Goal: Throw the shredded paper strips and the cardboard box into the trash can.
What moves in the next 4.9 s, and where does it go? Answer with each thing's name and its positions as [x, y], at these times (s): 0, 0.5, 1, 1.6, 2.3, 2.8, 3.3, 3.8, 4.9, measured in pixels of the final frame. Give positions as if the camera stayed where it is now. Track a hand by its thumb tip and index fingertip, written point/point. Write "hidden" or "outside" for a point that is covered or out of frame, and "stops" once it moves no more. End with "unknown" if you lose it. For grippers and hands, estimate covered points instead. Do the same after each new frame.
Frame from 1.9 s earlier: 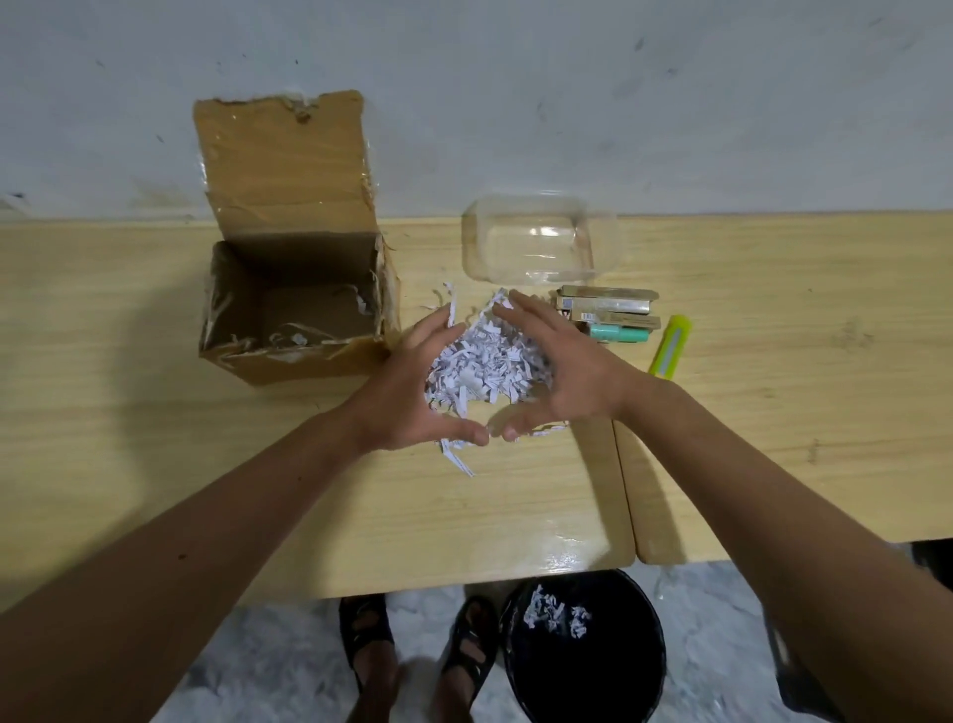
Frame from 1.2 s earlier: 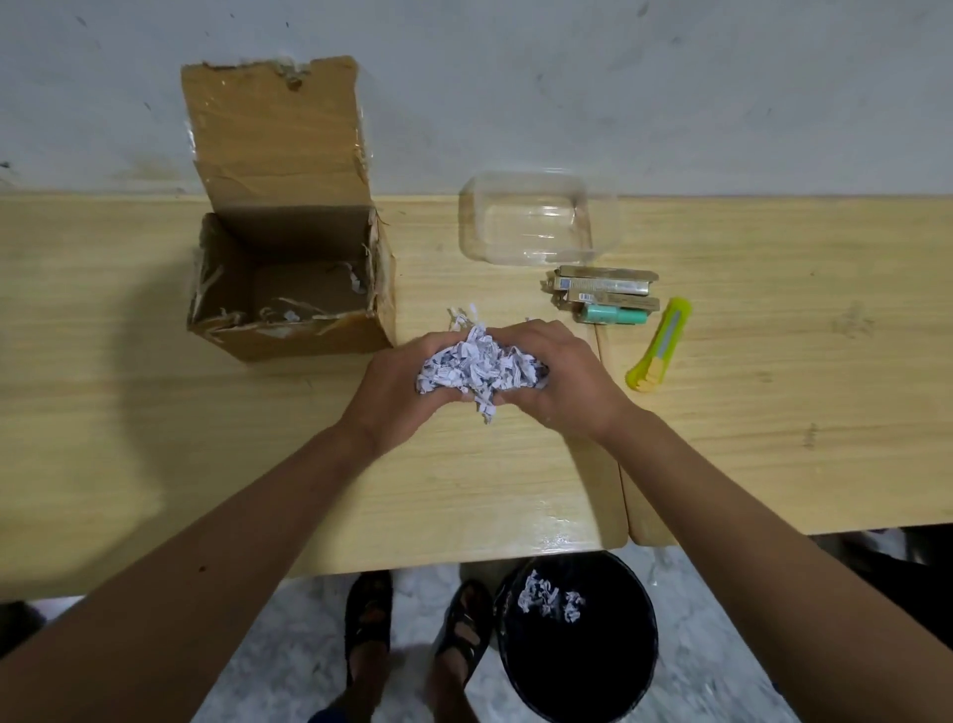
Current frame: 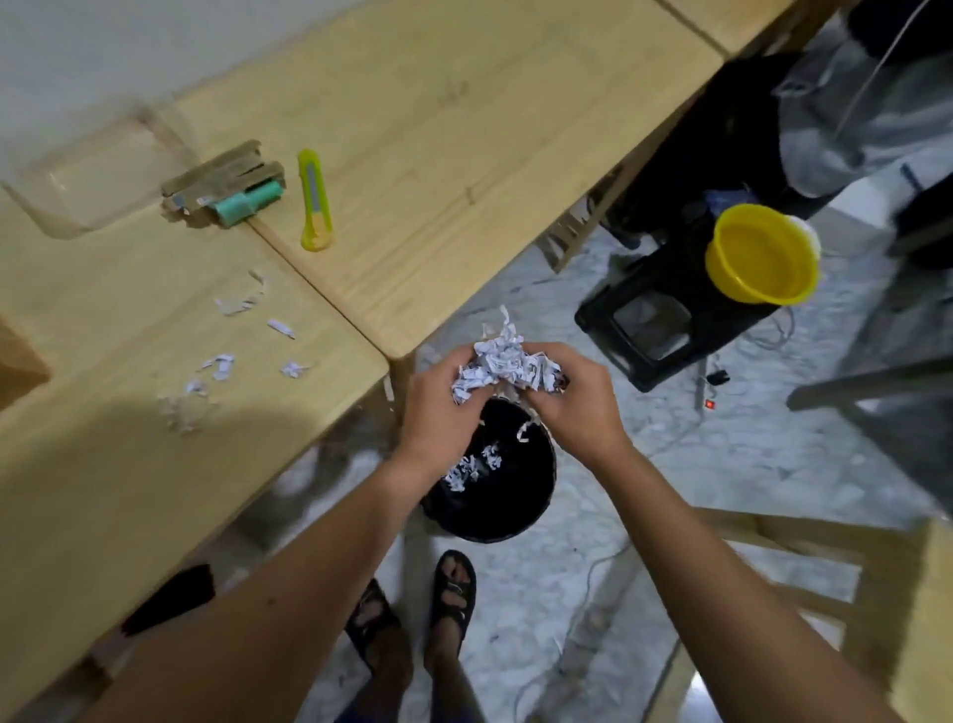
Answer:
large bunch of shredded white paper: [506, 364] [520, 433] [473, 468] stops
small bunch of white paper scraps: [231, 362] [231, 362] [231, 362] [231, 362] [231, 362] [220, 373] [184, 381] [223, 380] [379, 398]
left hand: [498, 381]/[493, 348] [550, 467]/[541, 422] [538, 471]/[527, 432] [436, 397]/[421, 359] [146, 438]/[60, 399] [129, 444]/[65, 406] [118, 445]/[60, 410] [117, 446]/[61, 410] [272, 390]/[254, 344]
right hand: [513, 384]/[516, 354] [566, 466]/[570, 430] [566, 466]/[568, 434] [489, 409]/[488, 380] [268, 377]/[253, 319] [230, 343]/[216, 295] [157, 443]/[130, 391] [190, 405]/[176, 368] [383, 400]/[377, 397]

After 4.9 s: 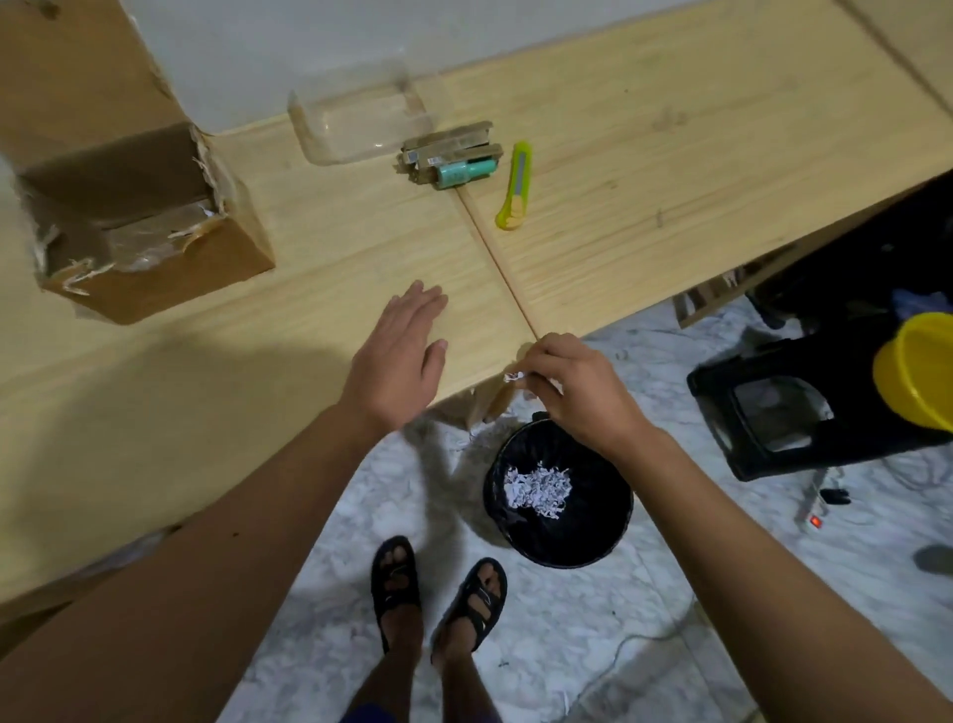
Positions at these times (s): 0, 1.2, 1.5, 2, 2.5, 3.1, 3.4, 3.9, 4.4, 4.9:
brown cardboard box: [134, 216] [134, 216] [134, 216] [134, 216] [222, 225] [232, 246] [242, 249] [404, 218] [662, 391] [582, 492]
left hand: [438, 337]/[436, 292] [521, 339]/[519, 301] [482, 324]/[478, 285] [208, 269]/[179, 209] [24, 164]/outside outside/[23, 170] [72, 220]/[25, 189] [288, 150]/[233, 100] [700, 359]/[667, 297] [631, 498]/[605, 431]
right hand: [525, 380]/[521, 375] [641, 461]/[643, 447] [605, 393]/[606, 384] [328, 266]/[333, 226] [95, 152]/[147, 66] [131, 106]/[146, 132] [165, 188]/[199, 137] [410, 147]/[448, 112] [805, 407]/[853, 386] [681, 515]/[728, 504]

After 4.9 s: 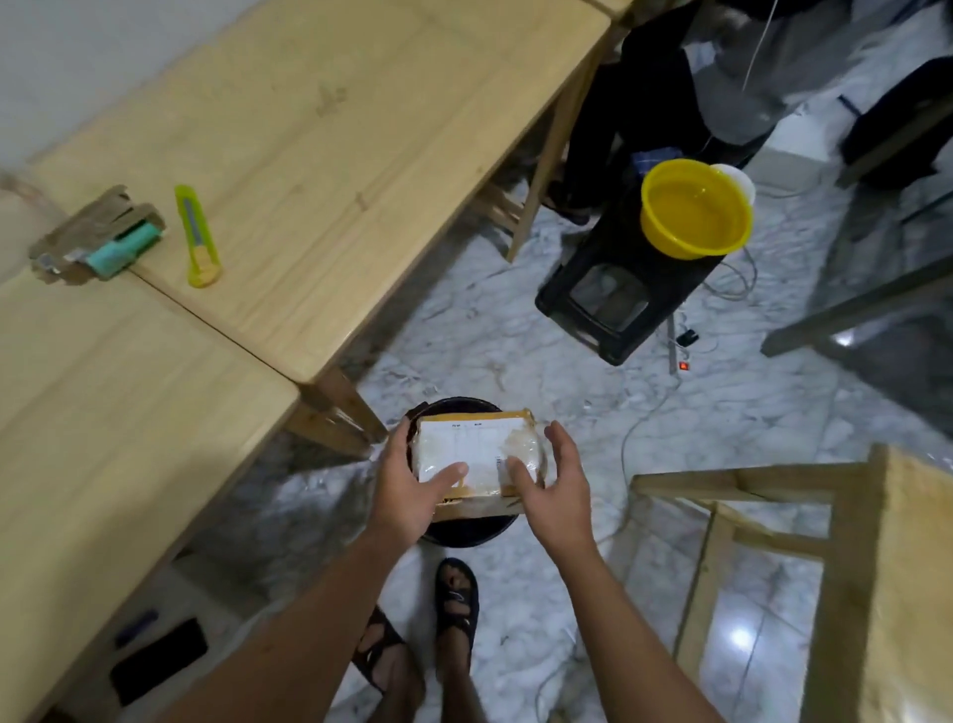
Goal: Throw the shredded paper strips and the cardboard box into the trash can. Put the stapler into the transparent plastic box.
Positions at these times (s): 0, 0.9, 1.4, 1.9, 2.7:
brown cardboard box: [475, 462] [437, 466] stops
metal and teal stapler: [98, 237] [98, 237] [98, 237] [93, 257] outside
left hand: [465, 469]/[421, 419] [91, 324]/[38, 287] outside [11, 360]/outside [12, 359]/outside
right hand: [512, 459]/[551, 423] [263, 315]/[285, 258] [101, 292]/[81, 231] [116, 295]/[90, 231] outside

